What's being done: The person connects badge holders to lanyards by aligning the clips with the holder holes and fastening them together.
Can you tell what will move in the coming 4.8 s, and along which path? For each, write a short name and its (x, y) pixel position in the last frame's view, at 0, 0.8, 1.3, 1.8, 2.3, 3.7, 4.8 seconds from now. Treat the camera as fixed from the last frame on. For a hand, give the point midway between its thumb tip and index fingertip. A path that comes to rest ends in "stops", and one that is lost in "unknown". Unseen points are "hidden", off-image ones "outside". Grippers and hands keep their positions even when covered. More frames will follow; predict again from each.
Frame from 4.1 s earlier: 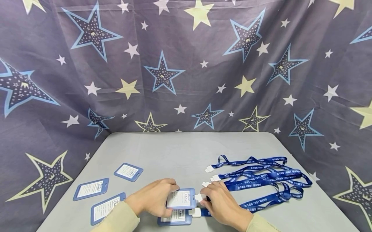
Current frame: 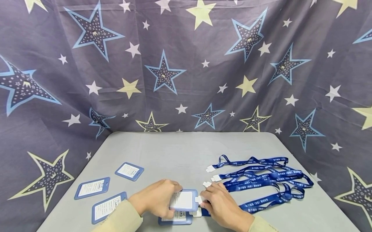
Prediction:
blue badge holder: (183, 200) (182, 198) (179, 196) (175, 194) (170, 192) (161, 192) (162, 194)
blue lanyard with white clip: (251, 186) (250, 186) (249, 186) (247, 187) (243, 188) (237, 189) (237, 189)
left hand: (173, 202) (173, 199) (170, 196) (166, 195) (161, 195) (152, 193) (159, 189)
right hand: (196, 201) (194, 198) (196, 192) stops

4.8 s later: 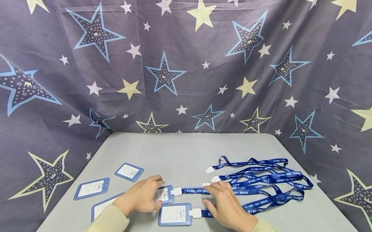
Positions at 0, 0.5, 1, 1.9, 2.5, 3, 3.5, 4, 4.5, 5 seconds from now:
blue lanyard with white clip: (237, 190) (245, 192) stops
left hand: (158, 190) (162, 188) (163, 189) (168, 193) (168, 195) stops
right hand: (198, 193) (203, 188) (206, 184) (207, 181) (206, 181) (206, 181) (206, 183) (205, 188) (205, 186) (204, 180)

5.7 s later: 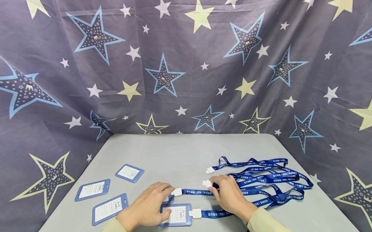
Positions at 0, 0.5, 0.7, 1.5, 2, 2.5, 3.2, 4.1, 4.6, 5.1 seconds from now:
blue badge holder: (110, 209) (110, 209) (110, 209) (110, 209) (110, 209) (110, 209) (110, 209) (117, 206) (122, 205) (130, 202)
left hand: (169, 198) (164, 196) (161, 196) (147, 195) (138, 195) (128, 198) (111, 206) (108, 210) (112, 210) (123, 203)

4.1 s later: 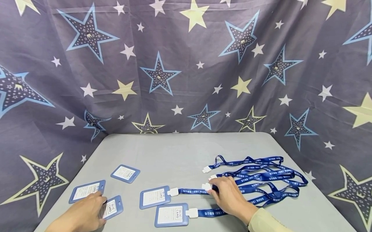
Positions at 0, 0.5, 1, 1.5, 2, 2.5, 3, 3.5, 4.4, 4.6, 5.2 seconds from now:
blue badge holder: (109, 209) (114, 207) (123, 204) (133, 200) (138, 201) (143, 199) (149, 198) (152, 199) (159, 198) (161, 198) (165, 198)
left hand: (103, 211) (108, 211) (118, 204) (128, 199) (134, 198) (139, 198) (144, 197) (147, 198) (154, 197) (156, 196) (159, 197)

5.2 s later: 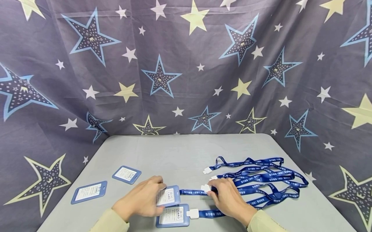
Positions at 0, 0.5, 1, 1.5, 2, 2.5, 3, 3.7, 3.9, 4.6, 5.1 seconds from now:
blue badge holder: (166, 197) (170, 196) (172, 196) (174, 196) (175, 196) (176, 196) (177, 197) (178, 197) (179, 197) stops
left hand: (160, 197) (164, 197) (166, 198) (168, 198) (169, 198) (170, 198) (171, 199) (172, 199) stops
right hand: (202, 188) (202, 188) (202, 189) (201, 189) (201, 190) (200, 191) (199, 192) (199, 194) stops

